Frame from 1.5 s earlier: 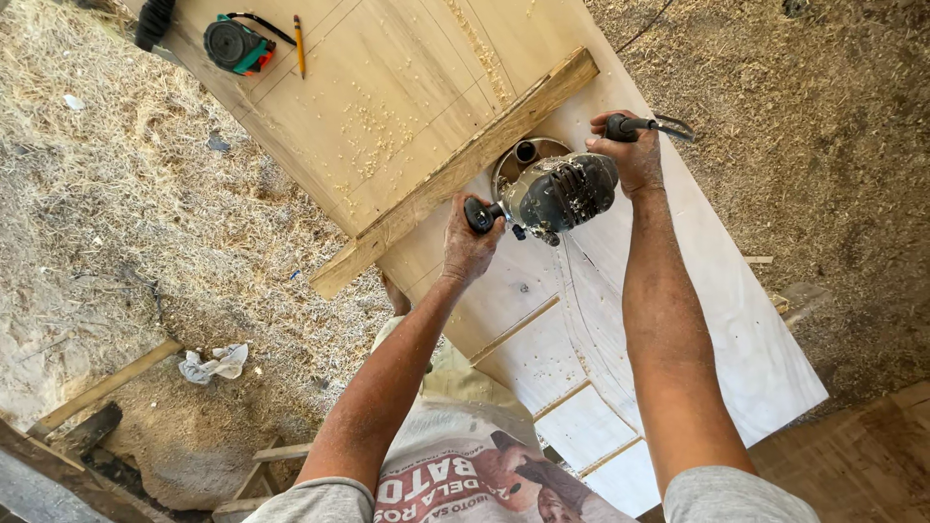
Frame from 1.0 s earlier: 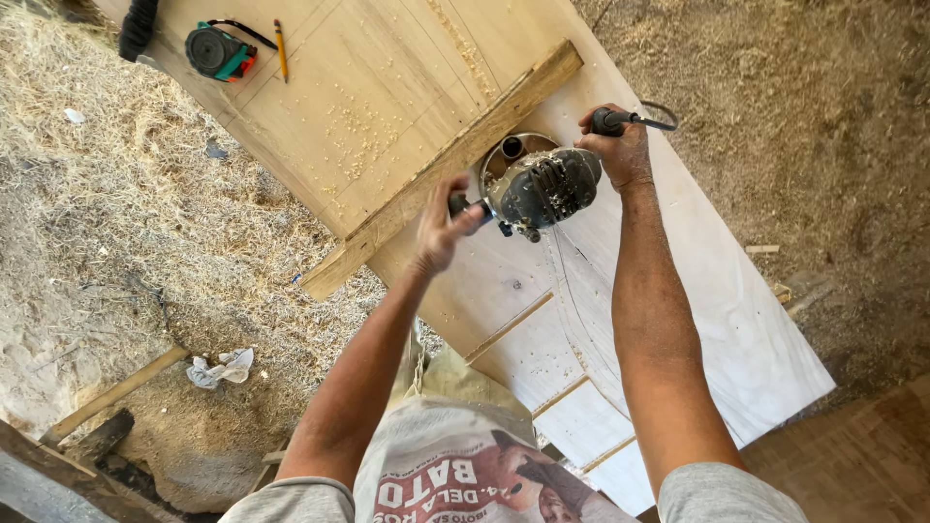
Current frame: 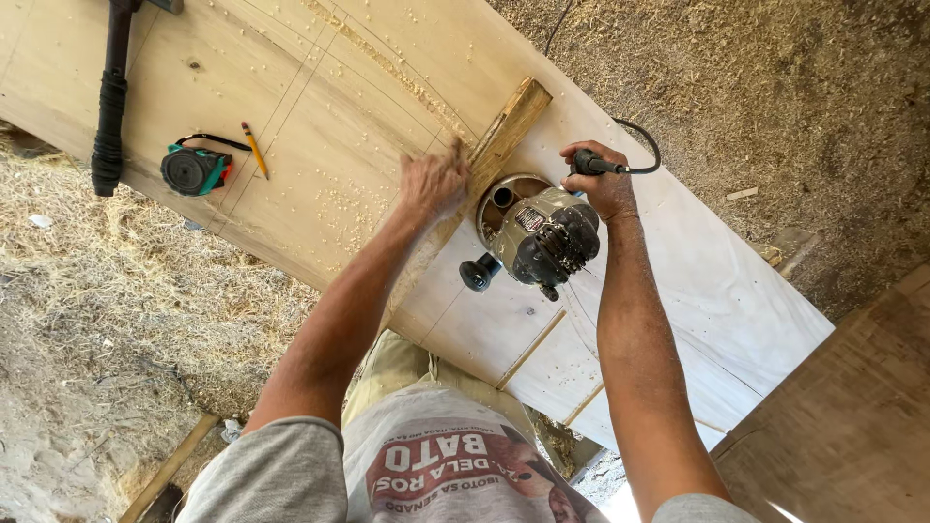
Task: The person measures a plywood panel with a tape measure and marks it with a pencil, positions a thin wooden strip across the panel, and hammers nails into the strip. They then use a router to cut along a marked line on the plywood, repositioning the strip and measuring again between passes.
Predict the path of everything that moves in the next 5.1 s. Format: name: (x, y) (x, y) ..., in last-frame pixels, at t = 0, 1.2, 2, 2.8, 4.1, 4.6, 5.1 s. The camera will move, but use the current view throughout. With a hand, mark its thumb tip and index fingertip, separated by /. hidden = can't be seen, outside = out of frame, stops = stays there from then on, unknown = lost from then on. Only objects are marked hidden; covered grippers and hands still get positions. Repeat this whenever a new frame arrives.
electric router: (538, 235) (524, 189) (519, 197) (520, 189) (520, 188) (528, 199) (532, 202)
left hand: (465, 157)/(457, 146) (485, 236)/(463, 239) (480, 240)/(459, 241) (484, 238)/(462, 243) stops
right hand: (566, 185)/(565, 155) (547, 129)/(546, 109) (538, 140)/(544, 124) (537, 131)/(544, 118) (545, 129)/(549, 111) (549, 137)/(559, 123) (552, 142)/(562, 129)

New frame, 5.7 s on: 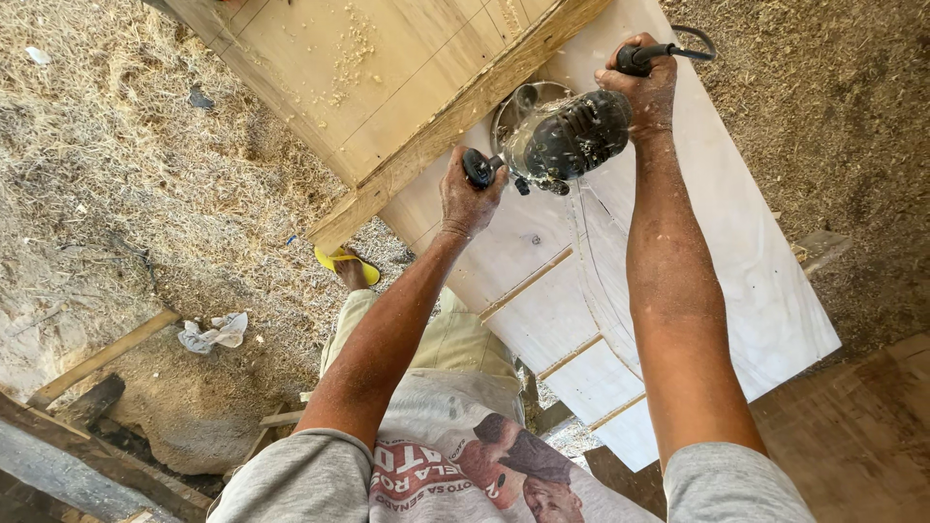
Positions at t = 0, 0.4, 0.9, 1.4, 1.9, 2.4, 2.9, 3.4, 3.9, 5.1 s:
electric router: (562, 138) (544, 154) (518, 174) (483, 204) (447, 229) (435, 239) (423, 244) (391, 275) (581, 291) (664, 353)
left hand: (504, 168)/(481, 163) (490, 183)/(467, 177) (471, 197)/(448, 190) (445, 222)/(422, 215) (414, 241)/(395, 237) (404, 250)/(387, 241) (393, 254)/(377, 248) (360, 273)/(340, 263) (534, 266)/(514, 247) (536, 184)/(517, 158)
right hand: (602, 74)/(617, 60) (585, 89)/(599, 76) (563, 107)/(576, 96) (532, 136)/(546, 124) (500, 158)/(511, 146) (485, 165)/(497, 153) (473, 171)/(483, 160) (449, 210)/(448, 192) (635, 273)/(626, 286) (615, 210)/(635, 213)

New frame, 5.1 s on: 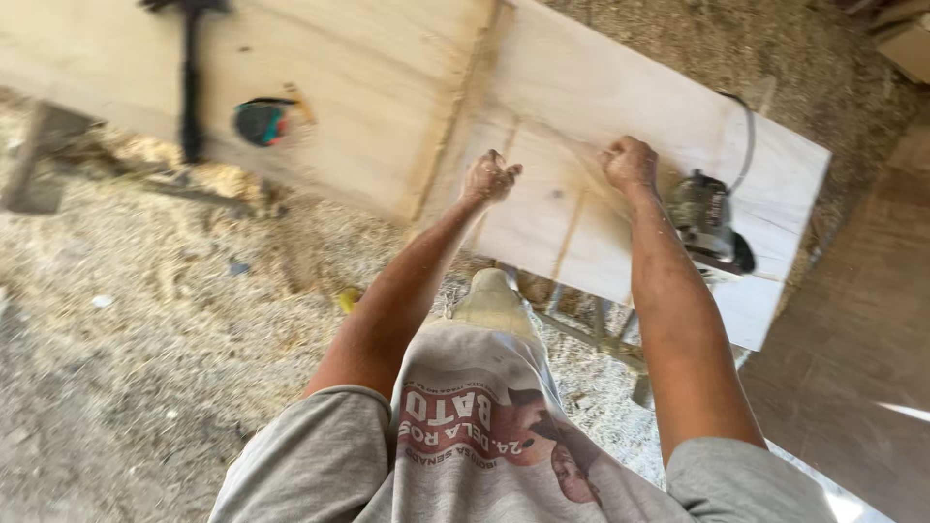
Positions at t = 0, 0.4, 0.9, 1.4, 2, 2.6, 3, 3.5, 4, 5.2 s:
thin wooden strip: (465, 116) (465, 116) (465, 116) (465, 116) (465, 116) (465, 116) (465, 116) (465, 116) (465, 116) (463, 143)
black claw hammer: (190, 70) (190, 70) (190, 70) (215, 73) (336, 71) (515, 108) (520, 51) (514, 31) (508, 28) (502, 64)
left hand: (528, 160)/(503, 153) (340, 182)/(326, 186) (298, 168)/(283, 162) (251, 157)/(201, 135) (341, 141)/(339, 146) (466, 155)/(461, 141) (478, 152)/(464, 112) (494, 121)/(493, 82) (493, 128)/(491, 88) (500, 119)/(485, 87)
right hand: (593, 148)/(608, 143) (375, 172)/(386, 161) (320, 130)/(324, 123) (272, 128)/(273, 120) (321, 123)/(330, 76) (506, 116)/(517, 112) (506, 63)/(517, 61) (496, 88)/(505, 82) (492, 109)/(490, 79) (478, 91)/(480, 110)

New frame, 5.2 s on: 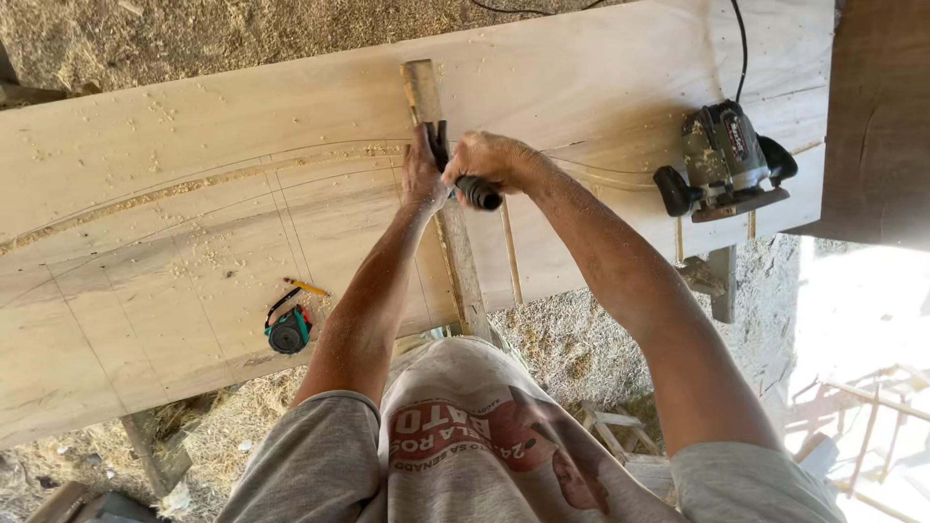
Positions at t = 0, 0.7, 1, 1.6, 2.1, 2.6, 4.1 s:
thin wooden strip: (448, 215) (456, 206) (475, 237) (714, 413) (700, 486) (655, 344) (662, 331)
black claw hammer: (456, 170) (497, 204) (562, 267) (695, 441) (662, 493) (671, 406) (740, 347)
left hand: (461, 150)/(429, 127) (484, 190)/(430, 148) (491, 211)/(451, 161) (704, 366)/(715, 349) (688, 474)/(668, 444) (648, 346)/(625, 309) (640, 327)/(626, 295)
right hand: (439, 180)/(448, 184) (487, 219)/(477, 212) (546, 281)/(537, 264) (679, 436)/(686, 428) (646, 473)/(666, 486) (665, 397)/(657, 403) (741, 348)/(726, 345)

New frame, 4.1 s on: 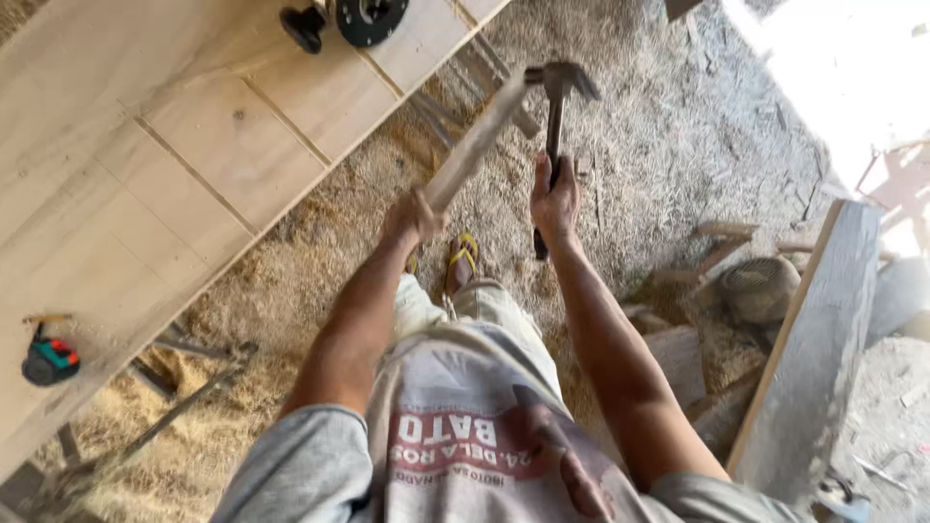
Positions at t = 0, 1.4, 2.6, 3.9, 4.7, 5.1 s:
thin wooden strip: (442, 186) (360, 138) (438, 200) (207, 226) (129, 238) (106, 236)
black claw hammer: (552, 153) (501, 157) (591, 137) (290, 148) (170, 164) (232, 137)
left hand: (450, 199)/(426, 176) (404, 175)/(404, 116) (465, 208)/(433, 170) (242, 221)/(235, 200) (140, 242)/(144, 234) (110, 225)/(107, 204)
right hand: (547, 153)/(544, 162) (491, 200)/(509, 167) (587, 156)/(576, 161) (308, 159)/(327, 154) (205, 178)/(217, 165) (257, 156)/(263, 127)

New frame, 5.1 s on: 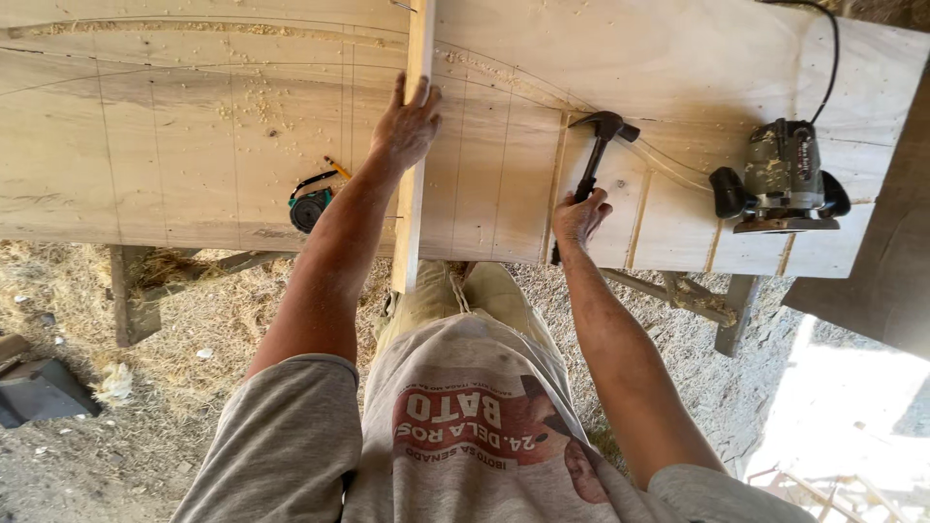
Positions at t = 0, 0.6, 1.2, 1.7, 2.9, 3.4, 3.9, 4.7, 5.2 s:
thin wooden strip: (416, 131) (424, 132) (371, 121) (327, 115) stops
teal and black tape measure: (308, 211) (305, 199) (335, 181) (427, 228) (357, 227) (335, 244) (407, 241) (399, 195) (394, 199)
yellow pencil: (339, 167) (339, 167) (339, 167) (339, 167) (339, 167) (400, 163) (460, 158) (546, 189) (515, 191)
left hand: (430, 130)/(441, 110) (342, 202)/(326, 167) (366, 180)/(357, 163) (441, 230)/(432, 223) (383, 217)/(359, 219) (364, 242)/(350, 226) (415, 230)/(401, 234) (410, 186)/(387, 168) (410, 186)/(378, 161)
right hand: (570, 192)/(601, 186) (442, 235)/(461, 213) (371, 210)/(390, 161) (444, 224)/(437, 219) (357, 162)/(363, 164) (284, 134)/(277, 115) (454, 150)/(456, 144) (549, 189)/(562, 171) (498, 192)/(514, 188)

